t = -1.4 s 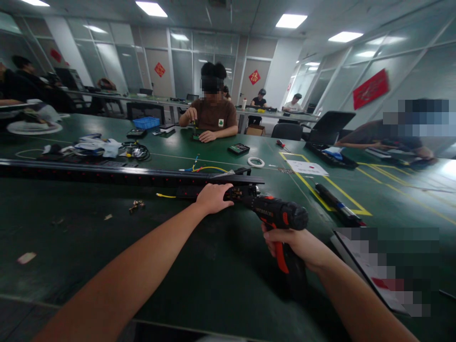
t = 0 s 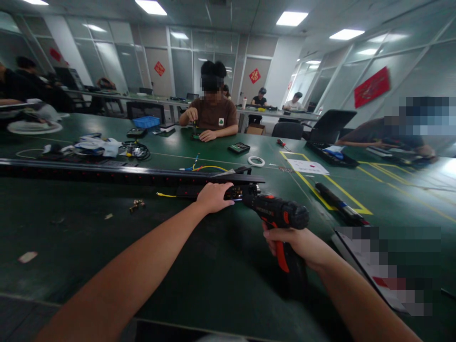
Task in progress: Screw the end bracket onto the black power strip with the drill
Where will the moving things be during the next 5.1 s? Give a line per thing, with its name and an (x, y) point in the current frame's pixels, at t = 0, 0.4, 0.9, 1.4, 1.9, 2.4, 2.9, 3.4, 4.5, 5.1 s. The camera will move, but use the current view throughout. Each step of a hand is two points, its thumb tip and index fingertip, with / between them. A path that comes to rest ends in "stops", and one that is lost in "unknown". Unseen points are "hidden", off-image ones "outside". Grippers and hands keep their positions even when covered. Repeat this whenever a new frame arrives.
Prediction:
right hand: (264, 233)/(267, 236) (264, 234)/(266, 235) (263, 234)/(266, 234) (264, 234)/(261, 231) (264, 233)/(263, 232) (264, 234)/(264, 233) (264, 234)/(266, 234) (263, 234)/(266, 235) (264, 233)/(260, 230) (263, 234)/(264, 233)

